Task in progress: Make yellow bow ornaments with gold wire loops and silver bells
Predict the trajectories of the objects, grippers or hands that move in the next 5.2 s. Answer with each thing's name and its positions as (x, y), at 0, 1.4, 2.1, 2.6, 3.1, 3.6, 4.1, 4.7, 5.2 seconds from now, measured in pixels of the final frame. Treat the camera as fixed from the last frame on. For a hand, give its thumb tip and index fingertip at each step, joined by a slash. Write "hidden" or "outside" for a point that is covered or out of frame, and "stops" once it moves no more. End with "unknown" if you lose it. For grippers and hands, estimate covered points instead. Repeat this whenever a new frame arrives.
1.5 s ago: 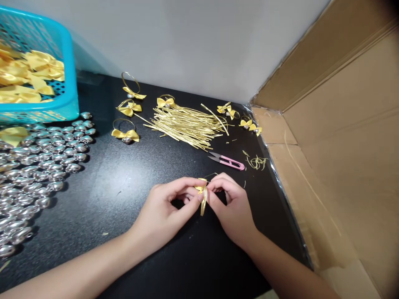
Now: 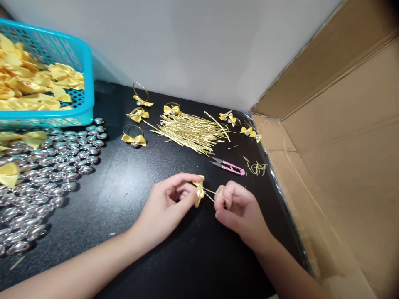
left hand: (201, 192)/(202, 183) (204, 195)/(207, 191) (203, 196)/(206, 186) (203, 194)/(206, 183) (203, 198)/(208, 187) (202, 199)/(207, 190) (203, 201)/(208, 193) (204, 202)/(211, 195) (205, 202)/(211, 196)
right hand: (214, 212)/(231, 209) (203, 206)/(202, 212) (207, 196)/(206, 212) (209, 190)/(202, 197) (205, 195)/(203, 201) (210, 193)/(206, 199) (214, 189)/(213, 192) (212, 190)/(211, 197) (210, 191)/(209, 197)

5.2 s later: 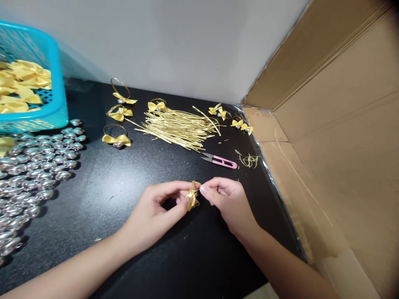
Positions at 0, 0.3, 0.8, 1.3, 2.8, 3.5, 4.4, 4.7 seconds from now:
left hand: (194, 199)/(202, 193) (195, 197)/(202, 190) (196, 198)/(203, 190) (194, 198)/(201, 191) (191, 194)/(195, 200) (193, 196)/(197, 195) (190, 191)/(191, 192) (191, 193)/(192, 192)
right hand: (199, 187)/(199, 194) (198, 188)/(200, 192) (197, 193)/(195, 200) (196, 200)/(197, 209) (198, 202)/(193, 209) (195, 203)/(196, 204) (200, 195)/(195, 198) (204, 193)/(199, 195)

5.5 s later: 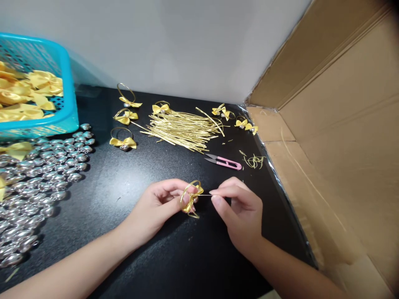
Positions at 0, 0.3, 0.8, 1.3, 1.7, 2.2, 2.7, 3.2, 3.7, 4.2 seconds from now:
left hand: (196, 196)/(197, 195) (196, 195)/(198, 195) (196, 196)/(197, 194) (197, 197)/(197, 194) (194, 203)/(201, 198) (192, 198)/(199, 193) (190, 195)/(196, 190) (191, 198)/(196, 196) (195, 204)/(199, 205) (193, 202)/(196, 212)
right hand: (214, 196)/(209, 199) (219, 195)/(216, 197) (208, 205)/(206, 210) (211, 194)/(207, 192) (200, 201)/(200, 202) (207, 203)/(204, 212) (200, 217)/(201, 225) (209, 193)/(206, 207) (197, 204)/(212, 221) (200, 211)/(210, 222)

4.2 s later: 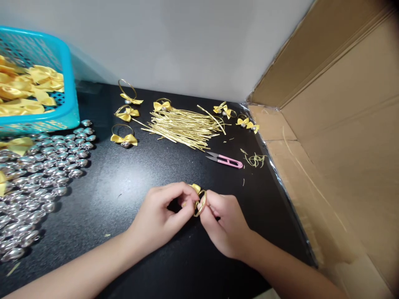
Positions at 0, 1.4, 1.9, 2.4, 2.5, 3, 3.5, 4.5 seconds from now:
left hand: (193, 200)/(197, 209) (192, 198)/(199, 204) (193, 200)/(202, 205) (191, 197)/(199, 196) (190, 197)/(199, 194) (192, 200)/(200, 199) (192, 200)/(197, 206) (191, 201)/(191, 210)
right hand: (201, 208)/(211, 219) (219, 191)/(208, 212) (221, 197)/(221, 221) (219, 196)/(222, 217) (217, 197)/(221, 219) (203, 202)/(199, 206) (202, 198)/(199, 208) (200, 202)/(204, 199)

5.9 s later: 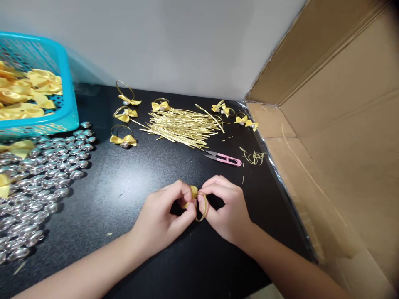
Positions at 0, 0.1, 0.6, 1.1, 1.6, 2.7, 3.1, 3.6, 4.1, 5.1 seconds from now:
yellow bow ornament with gold loop: (195, 198) (195, 198) (198, 199) (186, 188) (173, 176) (192, 187) (193, 193) stops
pink thread snips: (225, 159) (225, 159) (225, 159) (225, 159) (224, 159) (227, 159) (227, 159) (221, 162) (233, 165) (221, 196)
left hand: (189, 200)/(188, 208) (190, 201)/(188, 209) (192, 204)/(188, 216) (184, 189)/(175, 193) (179, 178)/(165, 183) (193, 197)/(198, 178) (195, 197)/(182, 195) (196, 200)/(200, 188) (195, 201)/(202, 180) (196, 202)/(203, 183)
right hand: (202, 196)/(197, 203) (203, 197)/(200, 206) (204, 197)/(209, 210) (213, 180)/(210, 188) (233, 168)/(233, 161) (199, 198)/(206, 208) (208, 189)/(208, 199) (219, 164)/(219, 159) (234, 164)/(229, 170) (224, 201)/(213, 190)

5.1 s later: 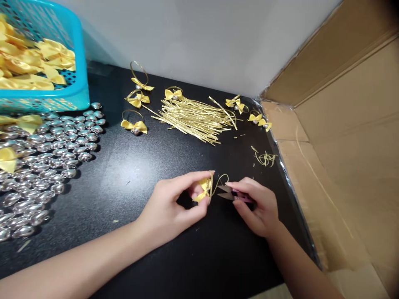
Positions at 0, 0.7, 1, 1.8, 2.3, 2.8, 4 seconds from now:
yellow bow ornament with gold loop: (206, 188) (207, 195) (208, 194) (207, 195) (212, 192) (213, 194) (211, 190)
pink thread snips: (234, 194) (225, 196) (228, 195) (226, 196) (234, 197) (236, 198) (252, 171)
left hand: (205, 197)/(215, 179) (206, 201)/(218, 184) (206, 199)/(218, 183) (206, 200)/(218, 185) (210, 205)/(221, 178) (213, 207)/(224, 178) (209, 204)/(218, 177)
right hand: (234, 199)/(224, 187) (227, 200)/(219, 191) (231, 199)/(222, 192) (228, 198)/(221, 192) (233, 203)/(224, 189) (234, 202)/(225, 196) (247, 176)/(244, 164)

